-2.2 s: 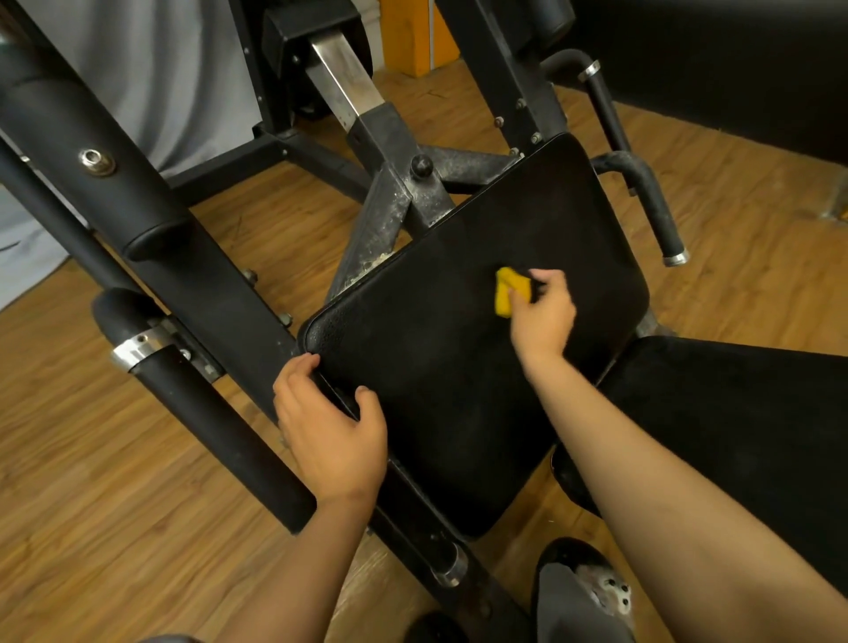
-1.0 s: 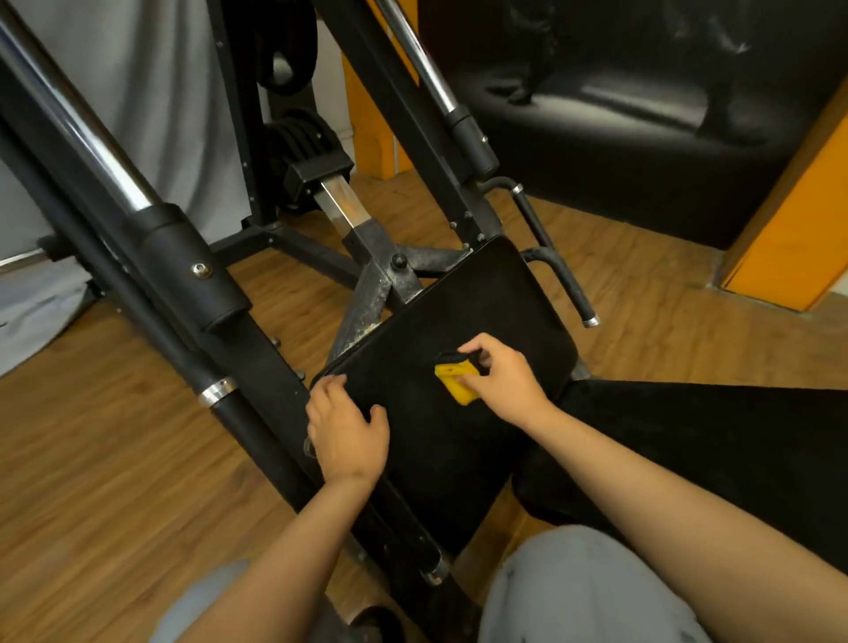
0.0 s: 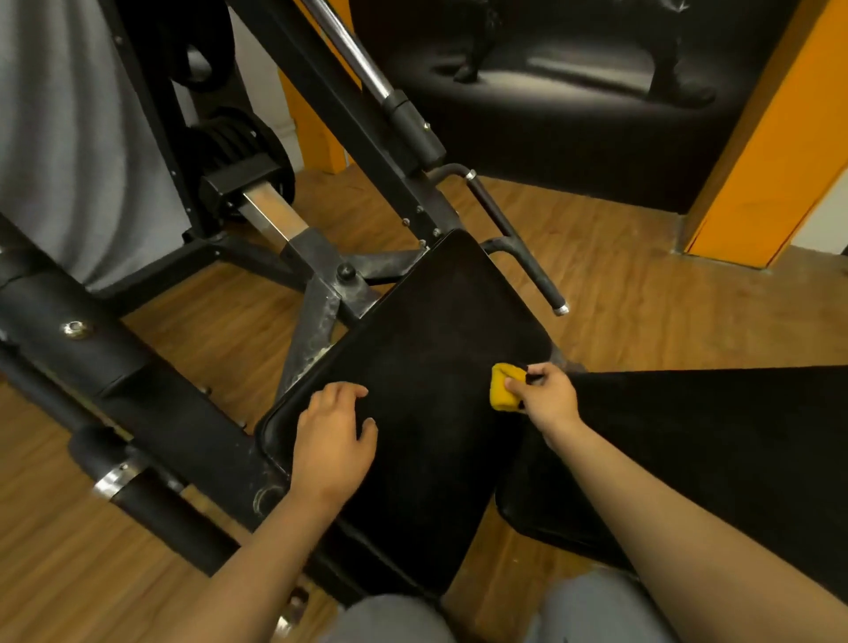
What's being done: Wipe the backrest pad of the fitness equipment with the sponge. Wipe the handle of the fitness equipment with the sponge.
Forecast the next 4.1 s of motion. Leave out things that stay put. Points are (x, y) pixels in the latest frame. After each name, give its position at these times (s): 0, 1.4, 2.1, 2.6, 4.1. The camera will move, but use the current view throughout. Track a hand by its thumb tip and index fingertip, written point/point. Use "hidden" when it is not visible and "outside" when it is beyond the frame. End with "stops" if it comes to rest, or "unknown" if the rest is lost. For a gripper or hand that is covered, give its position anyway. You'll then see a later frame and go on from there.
yellow and black sponge: (507, 387) outside hidden hidden hidden
left hand: (371, 415)/(366, 385) outside unknown
right hand: (502, 378)/(519, 370) outside unknown

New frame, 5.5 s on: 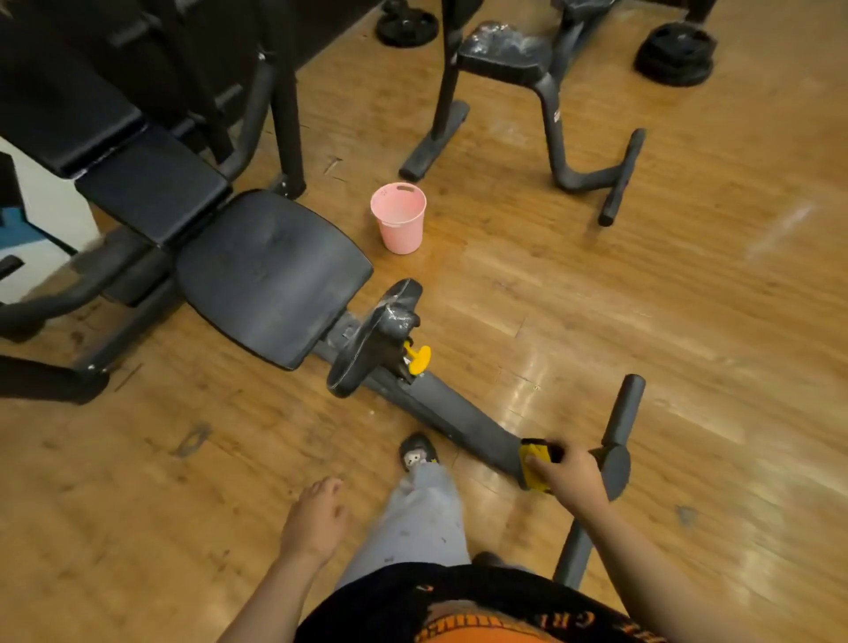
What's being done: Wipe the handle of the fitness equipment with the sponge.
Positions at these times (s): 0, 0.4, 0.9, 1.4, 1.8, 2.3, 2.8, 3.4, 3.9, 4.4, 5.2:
yellow and black sponge: (537, 464) (465, 322) (430, 290) (478, 270) (467, 305) (394, 302) (394, 302) (387, 303) (414, 307) (413, 310) (409, 302)
left hand: (342, 503)/(342, 483) (321, 378)/(322, 368) (333, 396)/(324, 387) (471, 402)/(461, 412) (443, 407)/(423, 408) (401, 321)/(375, 312) (411, 323)/(376, 313) (411, 329)/(377, 314) (401, 339)/(376, 314) (378, 317)/(385, 320) (377, 300)/(383, 301)
right hand: (528, 452)/(542, 445) (455, 317)/(463, 308) (424, 290)/(422, 280) (473, 270)/(465, 265) (461, 304)/(453, 298) (388, 301)/(385, 290) (389, 302)/(382, 294) (382, 302)/(375, 292) (410, 307)/(401, 299) (408, 308)/(401, 296) (407, 297)/(400, 292)

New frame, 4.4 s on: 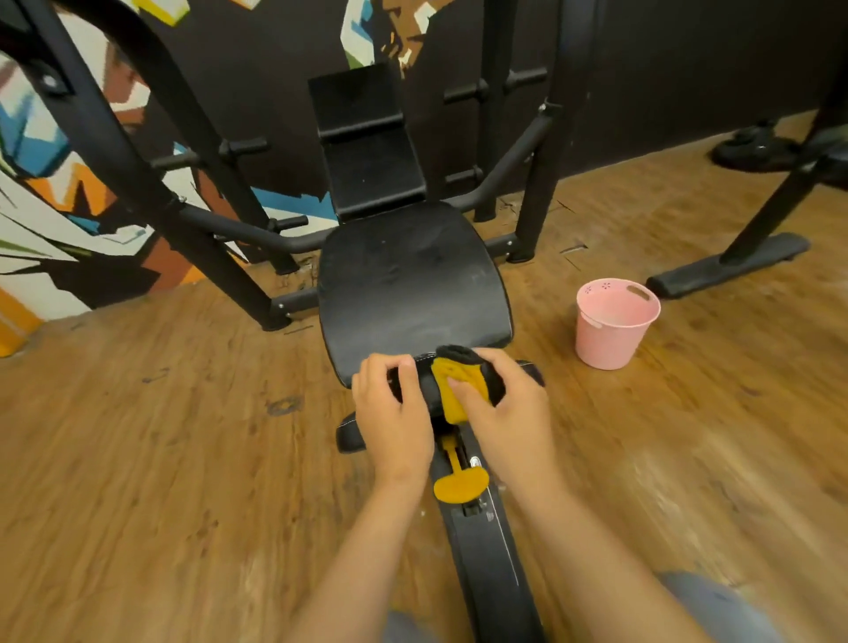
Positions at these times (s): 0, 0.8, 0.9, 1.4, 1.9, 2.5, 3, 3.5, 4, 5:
yellow and black sponge: (460, 384) (486, 382) (494, 373) (472, 366) (498, 418) (521, 390) (509, 375) (493, 427) (535, 362) (534, 371)
left hand: (404, 359)/(414, 371) (424, 338)/(432, 345) (427, 338)/(434, 345) (420, 348)/(428, 356) (426, 352)/(431, 355) (423, 350)/(430, 354) (425, 349)/(430, 354) (423, 350)/(430, 353) (425, 351)/(429, 354) (429, 351)/(441, 353)
right hand: (452, 375)/(455, 351) (478, 365)/(491, 364) (482, 357)/(488, 361) (468, 355)/(477, 335) (491, 408)/(498, 391) (519, 386)/(527, 367) (507, 373)/(513, 355) (488, 421)/(495, 407) (536, 360)/(539, 343) (528, 371)/(534, 358)

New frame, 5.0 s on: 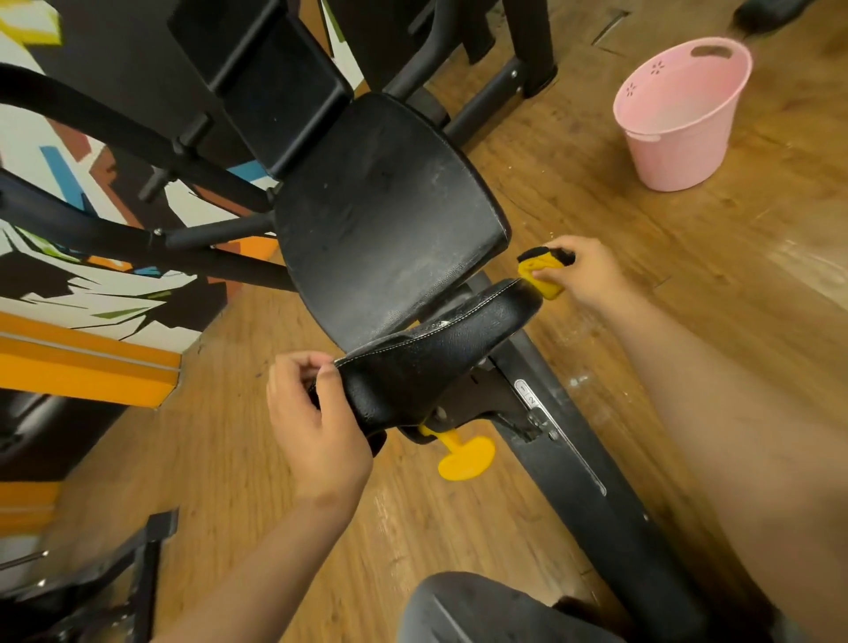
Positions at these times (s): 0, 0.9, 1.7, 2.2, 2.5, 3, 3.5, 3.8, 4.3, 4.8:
yellow and black sponge: (542, 270) (543, 279) (469, 390) (404, 368) (295, 413) (267, 439) (307, 451) (293, 398) (299, 471) (285, 389)
left hand: (323, 367)/(337, 365) (326, 368)/(335, 364) (325, 368)/(334, 367) (300, 381)/(308, 367) (260, 441)/(255, 419) (280, 434)/(265, 414) (315, 436)/(291, 425) (286, 383)/(283, 372) (302, 448)/(278, 457) (289, 379)/(275, 373)
right hand: (532, 276)/(540, 253) (536, 278)/(533, 257) (458, 390)/(470, 370) (385, 362)/(393, 334) (285, 403)/(293, 351) (316, 481)/(270, 413) (315, 344)/(305, 363) (319, 342)/(315, 363) (352, 336)/(331, 364) (335, 349)/(329, 366)

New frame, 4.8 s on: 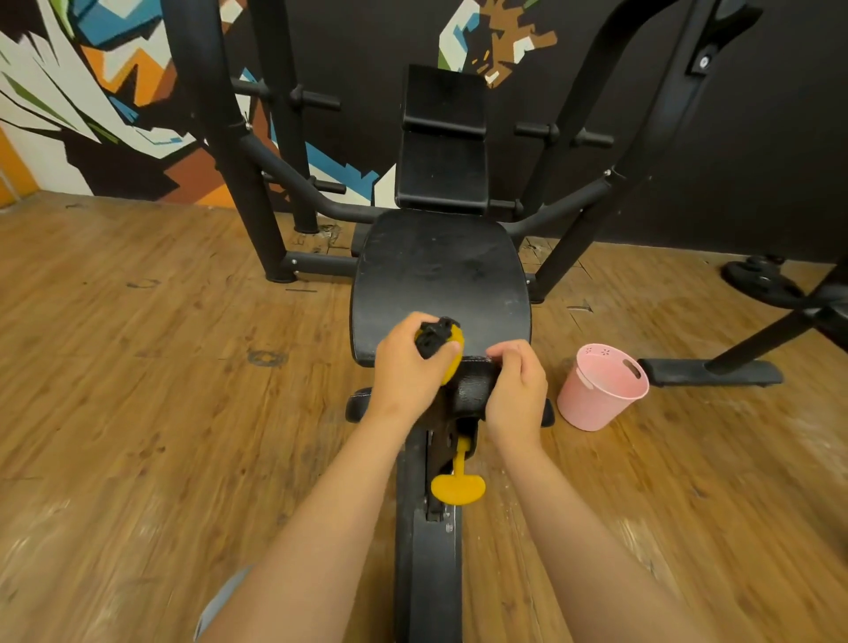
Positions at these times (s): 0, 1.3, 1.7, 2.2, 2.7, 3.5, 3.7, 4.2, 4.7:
yellow and black sponge: (443, 346) (409, 392) (344, 397) (345, 399) (336, 410) (420, 439) (425, 440) (393, 417) (412, 428)
left hand: (456, 343)/(445, 332) (420, 383)/(409, 377) (350, 387)/(339, 384) (353, 390)/(344, 383) (344, 400)/(337, 407) (417, 423)/(413, 434) (431, 421)/(427, 419) (408, 409)/(398, 406) (421, 414)/(418, 422)
right hand: (510, 353)/(485, 357) (481, 355)/(470, 358) (480, 354)/(471, 357) (485, 356)/(473, 357) (484, 357)/(474, 357) (484, 355)/(475, 358) (483, 356)/(472, 357) (491, 360)/(471, 358) (492, 361)/(471, 359)

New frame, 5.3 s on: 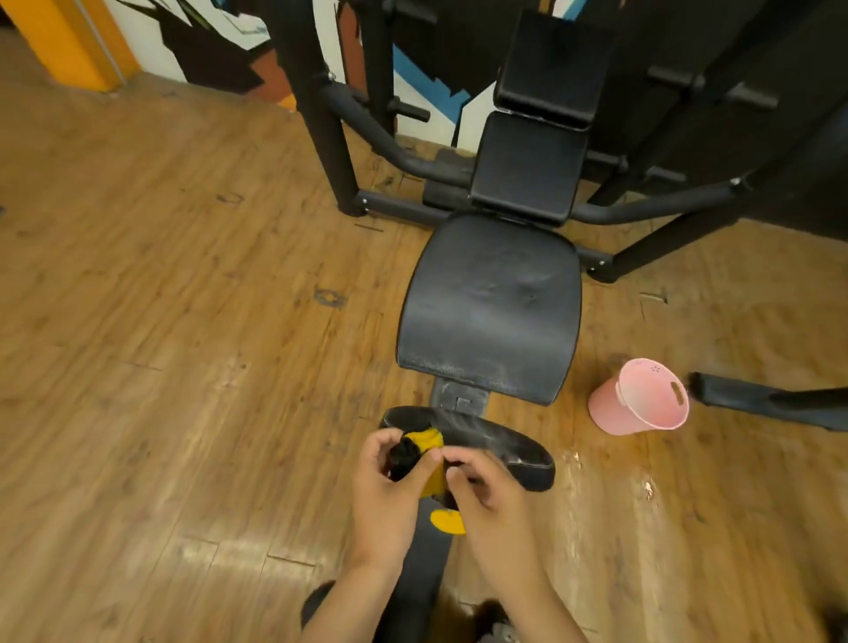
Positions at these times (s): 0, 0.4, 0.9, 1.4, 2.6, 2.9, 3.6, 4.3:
yellow and black sponge: (419, 459) (520, 404) (499, 412) (467, 444) (466, 449) (442, 433) (440, 432) (428, 423)
left hand: (437, 455)/(418, 441) (509, 422)/(507, 387) (431, 481)/(438, 472) (428, 497)/(444, 480) (430, 491)/(439, 487) (431, 489)/(445, 480) (434, 483)/(444, 486) (437, 463)/(445, 462)
right hand: (446, 470)/(433, 454) (507, 393)/(504, 395) (491, 408)/(474, 390) (456, 448)/(438, 436) (457, 452)/(438, 440) (438, 439)/(408, 423) (436, 447)/(418, 443) (424, 428)/(403, 429)

